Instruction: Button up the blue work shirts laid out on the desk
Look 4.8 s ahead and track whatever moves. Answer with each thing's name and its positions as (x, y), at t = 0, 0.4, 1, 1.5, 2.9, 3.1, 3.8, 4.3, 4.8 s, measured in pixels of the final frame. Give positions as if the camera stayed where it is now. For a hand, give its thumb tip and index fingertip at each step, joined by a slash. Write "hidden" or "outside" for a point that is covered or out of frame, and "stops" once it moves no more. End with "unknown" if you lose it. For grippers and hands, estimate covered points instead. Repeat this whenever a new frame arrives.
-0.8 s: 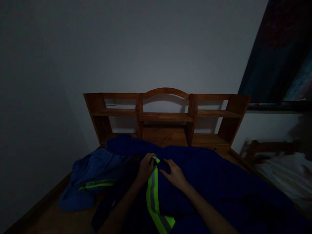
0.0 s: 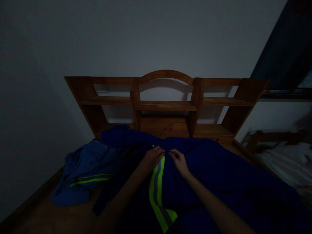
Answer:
left hand: (164, 155)/(166, 154) (162, 155)/(163, 153) (163, 157)/(165, 156) (163, 157)/(166, 153) (157, 153)/(160, 153) (152, 150)/(154, 150) (183, 161)/(181, 156) (178, 156)/(179, 154) (176, 156)/(178, 154)
right hand: (170, 152)/(168, 153) (168, 154)/(166, 152) (170, 155)/(167, 153) (169, 155)/(166, 154) (168, 158)/(166, 155) (175, 156)/(174, 149) (186, 156)/(181, 155) stops

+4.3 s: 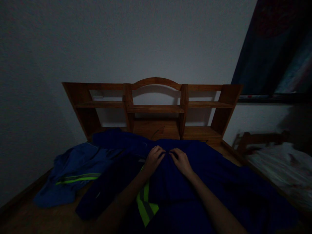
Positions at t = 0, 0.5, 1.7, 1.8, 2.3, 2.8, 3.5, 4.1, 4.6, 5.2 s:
left hand: (165, 154)/(167, 153) (164, 154)/(166, 152) (165, 155)/(167, 153) (164, 155)/(167, 153) (151, 146)/(152, 144) (171, 161)/(172, 152) (160, 154)/(165, 151) (165, 155)/(168, 150) stops
right hand: (172, 153)/(169, 152) (171, 154)/(168, 153) (171, 154)/(170, 155) (171, 155)/(170, 156) (174, 155)/(171, 149) (173, 156)/(168, 155) (176, 160)/(171, 154) (178, 153)/(175, 151) (179, 152)/(174, 144) (174, 154)/(169, 151)

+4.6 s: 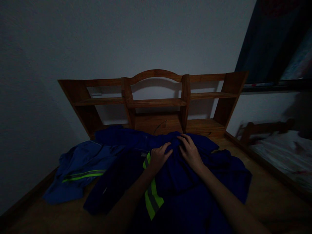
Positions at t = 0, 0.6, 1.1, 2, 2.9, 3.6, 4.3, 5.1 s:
left hand: (171, 150)/(170, 143) (170, 148)/(170, 144) (171, 151)/(173, 146) (171, 151)/(172, 146) (169, 150)/(172, 147) (170, 150)/(172, 147) (171, 149)/(173, 147) (167, 146)/(168, 146)
right hand: (183, 145)/(177, 137) (178, 147)/(173, 144) (179, 146)/(175, 144) (177, 148)/(175, 147) (175, 150)/(174, 149) (176, 149)/(176, 151) (177, 148)/(177, 150) (178, 148)/(173, 140)

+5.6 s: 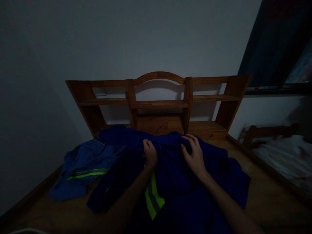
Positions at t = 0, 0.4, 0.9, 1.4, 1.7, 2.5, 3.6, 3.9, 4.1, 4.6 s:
left hand: (149, 142)/(151, 143) (161, 145)/(164, 135) (172, 160)/(178, 154) (173, 156)/(178, 147) (169, 149)/(172, 144) (169, 149)/(170, 145) (171, 150)/(171, 146) (172, 152)/(172, 148) (175, 155)/(175, 152) (172, 152)/(174, 145)
right hand: (185, 145)/(184, 137) (196, 150)/(198, 149) (210, 202)/(205, 191) (213, 153)/(223, 133) (201, 139)/(201, 134) (182, 147)/(186, 153) (177, 145)/(188, 129) (177, 145)/(188, 129) (176, 146)/(185, 129) (177, 148)/(182, 130)

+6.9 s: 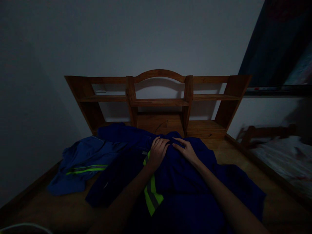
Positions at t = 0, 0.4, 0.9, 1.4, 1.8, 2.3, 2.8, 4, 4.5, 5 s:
right hand: (174, 144)/(172, 138) (174, 145)/(172, 143) (175, 142)/(174, 145) (174, 145)/(173, 144) (176, 142)/(174, 142) (175, 145)/(172, 143) (175, 146)/(172, 141) (176, 149)/(171, 142) (174, 148)/(171, 144) (174, 148)/(172, 146)

